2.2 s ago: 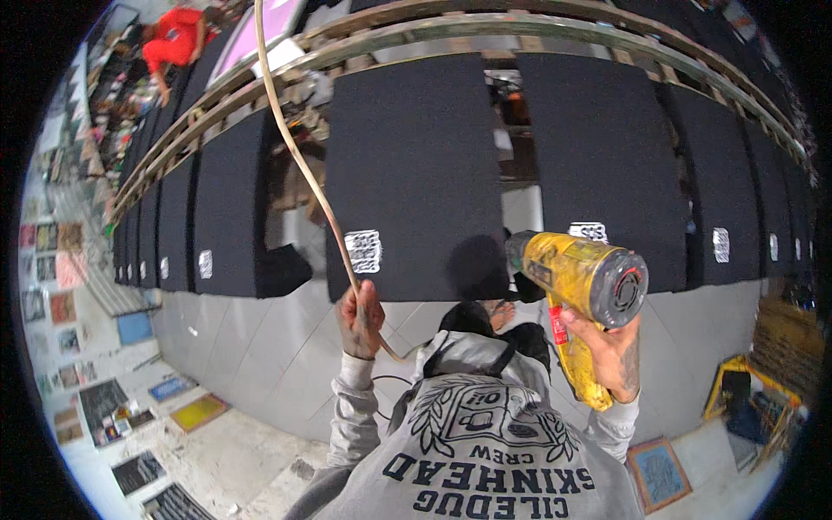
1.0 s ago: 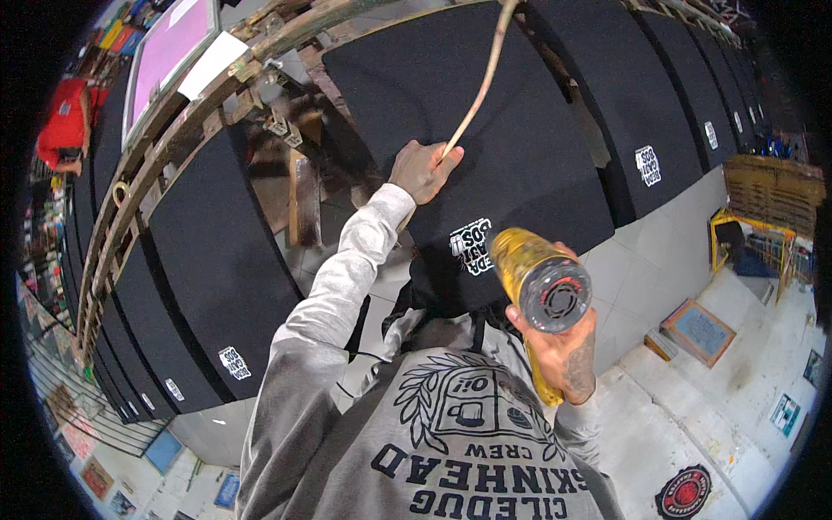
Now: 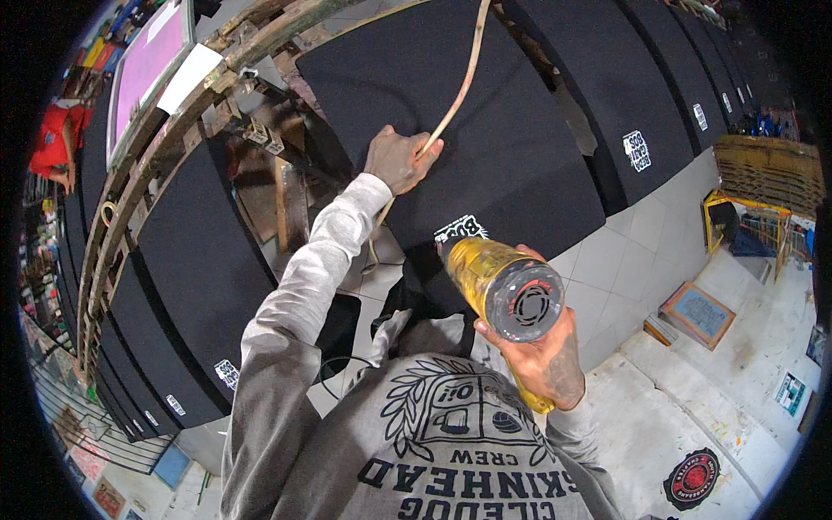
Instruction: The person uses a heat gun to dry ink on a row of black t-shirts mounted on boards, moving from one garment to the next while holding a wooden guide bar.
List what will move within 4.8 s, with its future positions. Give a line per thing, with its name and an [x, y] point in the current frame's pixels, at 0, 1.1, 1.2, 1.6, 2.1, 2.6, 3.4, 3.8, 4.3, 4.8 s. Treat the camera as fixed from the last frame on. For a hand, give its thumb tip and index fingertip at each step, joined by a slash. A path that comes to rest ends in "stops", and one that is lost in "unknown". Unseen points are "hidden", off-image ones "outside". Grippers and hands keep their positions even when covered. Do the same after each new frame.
yellow heat gun: [499, 283] [487, 274] [489, 273] [523, 251] [523, 255] [536, 291] [525, 311] [513, 318] [502, 314] [485, 297]
long beige cable-like rod: [450, 114] [418, 105] [417, 105] [426, 105] [420, 111] [419, 108] stops
left hand: [443, 144]/[417, 160] [424, 132]/[400, 155] [424, 132]/[399, 155] [427, 131]/[403, 154] stops
right hand: [482, 328]/[523, 253] [468, 322]/[509, 245] [469, 318]/[510, 243] [491, 302]/[535, 233] [499, 302]/[535, 240] [507, 331]/[545, 255] [498, 351]/[541, 288] [488, 362]/[532, 293] [482, 349]/[525, 285] [469, 344]/[502, 278]

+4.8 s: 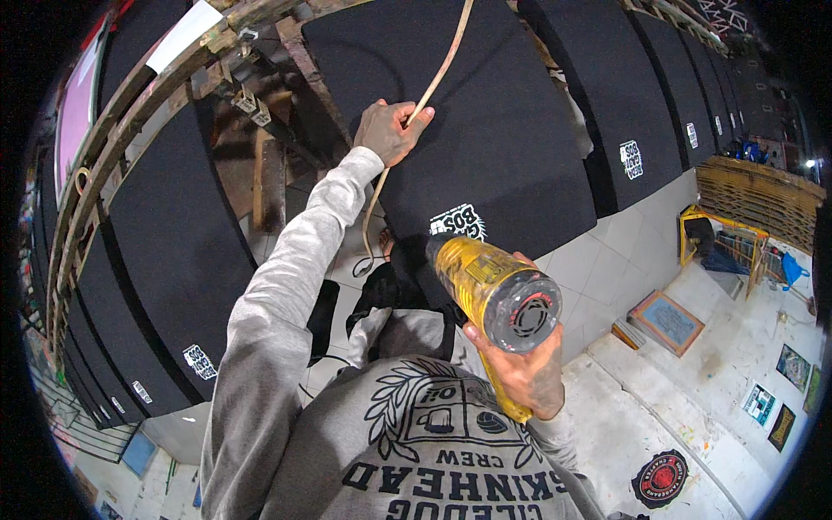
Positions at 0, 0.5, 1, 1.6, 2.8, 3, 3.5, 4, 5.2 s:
yellow heat gun: [491, 289] [493, 269] [528, 243] [550, 319] [165, 393] [167, 395] [170, 403] [168, 405] [163, 399]
long beige cable-like rod: [433, 86] [435, 83] [431, 80] [323, 201] [96, 341] [87, 296] [134, 268] [106, 215] [123, 206]
left hand: [435, 111]/[408, 133] [436, 110]/[407, 133] [431, 111]/[410, 135] [351, 356]/[359, 372] [107, 358]/[123, 366] [123, 348]/[138, 351] [153, 327]/[157, 326] [140, 293]/[149, 293] [142, 288]/[151, 288]
right hand: [472, 336]/[509, 269] [463, 321]/[503, 253] [508, 278]/[523, 251] [540, 349]/[562, 312] [173, 415]/[170, 387] [173, 415]/[173, 392] [175, 424]/[179, 404] [172, 420]/[178, 413] [168, 417]/[171, 405]

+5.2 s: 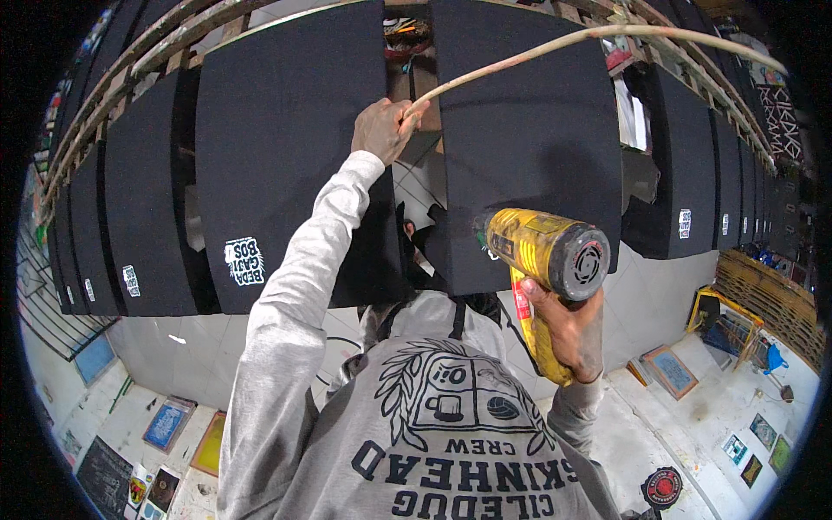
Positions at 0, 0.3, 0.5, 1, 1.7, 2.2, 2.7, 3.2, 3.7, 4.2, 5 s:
yellow heat gun: [543, 250] [559, 253] [565, 256] [567, 261] [576, 260] [572, 247] [562, 255] [575, 244] [579, 247] [577, 265] [540, 272]
long beige cable-like rod: [575, 38] [579, 23] [513, 38] [487, 34] [465, 37] [496, 52] [502, 57] [507, 57] [498, 55] stops
left hand: [427, 107]/[411, 119] [457, 86]/[424, 90] [456, 81]/[429, 81] [457, 81]/[423, 72] [446, 74]/[419, 76] [453, 77]/[423, 79] [446, 74]/[425, 80] stops
right hand: [527, 283]/[539, 265] [537, 292]/[554, 265] [544, 293]/[562, 268] [550, 296]/[568, 263] [554, 289]/[589, 246] [545, 280]/[573, 241] [529, 289]/[580, 237] [543, 280]/[574, 240] [561, 273]/[572, 255] [554, 295]/[583, 260] [514, 306]/[565, 251]

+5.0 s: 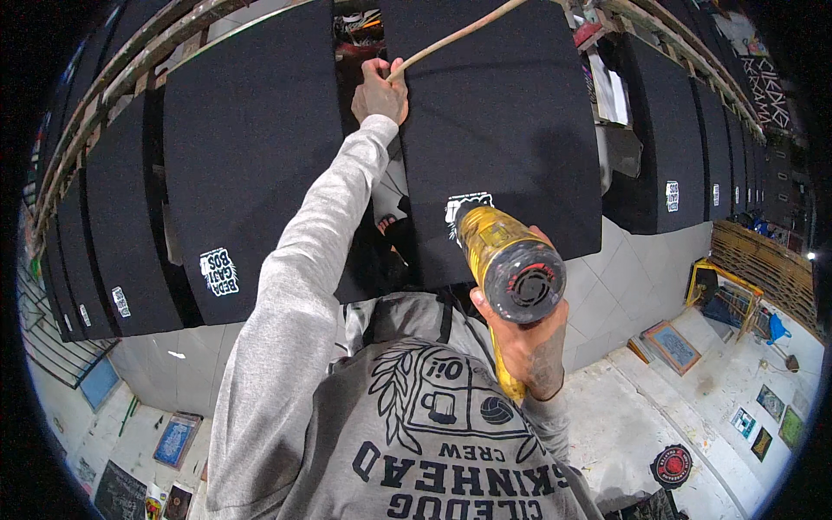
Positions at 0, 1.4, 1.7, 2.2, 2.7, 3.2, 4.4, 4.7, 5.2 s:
yellow heat gun: [504, 259] [529, 294] [536, 294] [546, 287] [550, 267] [552, 233] [577, 333] [574, 393] [308, 365]
long beige cable-like rod: [450, 39] [432, 43] [431, 43] [430, 42] [433, 41] [439, 41] [610, 117] [594, 286] [176, 191]
left hand: [401, 63]/[380, 70] [401, 63]/[380, 70] [399, 62]/[380, 71] [400, 62]/[377, 69] [399, 62]/[378, 70] [399, 62]/[378, 69] [460, 260]/[437, 238] [427, 373]/[416, 355] [168, 338]/[176, 340]
right hand: [478, 298]/[531, 235] [498, 335]/[551, 272] [506, 330]/[558, 272] [522, 319]/[569, 265] [528, 301]/[570, 249] [531, 268]/[555, 229] [584, 363]/[584, 345] [577, 417]/[570, 402] [318, 408]/[329, 367]

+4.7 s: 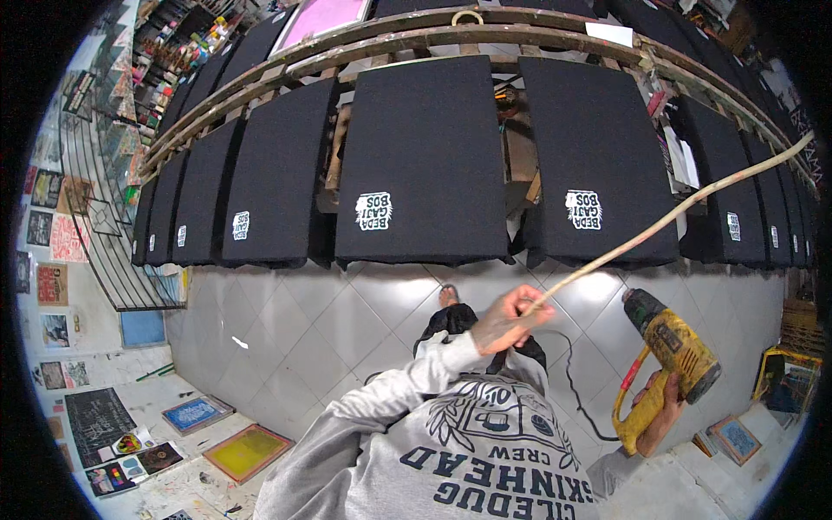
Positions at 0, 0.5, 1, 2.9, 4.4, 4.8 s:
yellow heat gun: [671, 348] [471, 234] [359, 185] [355, 179] [356, 214] [361, 222]
long beige cable-like rod: [671, 216] [421, 97] [378, 48] [441, 48] [443, 48] [448, 51]
left hand: [548, 308]/[538, 300] [312, 227]/[313, 238] [314, 135]/[321, 149] [345, 156]/[319, 146] stops
right hand: [677, 371]/[667, 367] [463, 276]/[488, 239] [357, 212]/[366, 175] [361, 208]/[354, 160] [370, 236]/[349, 188] [376, 252]/[360, 194]

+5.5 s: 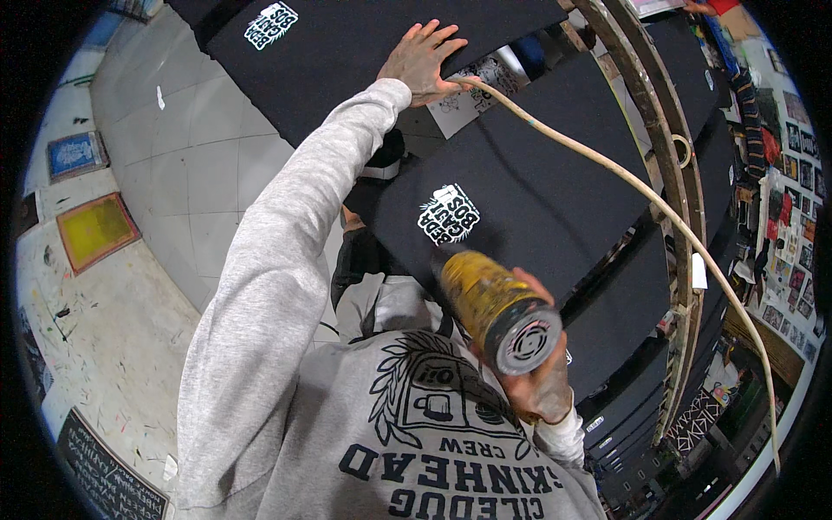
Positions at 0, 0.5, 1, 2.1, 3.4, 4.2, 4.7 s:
yellow heat gun: [497, 307] [520, 286] [529, 275] [523, 249] [534, 269] [488, 276] [511, 236]
right hand: [482, 345]/[525, 271] [495, 327]/[540, 258] [500, 315]/[549, 254] [492, 282]/[538, 224] [511, 307]/[540, 262] [477, 314]/[516, 240] [479, 275]/[526, 214]

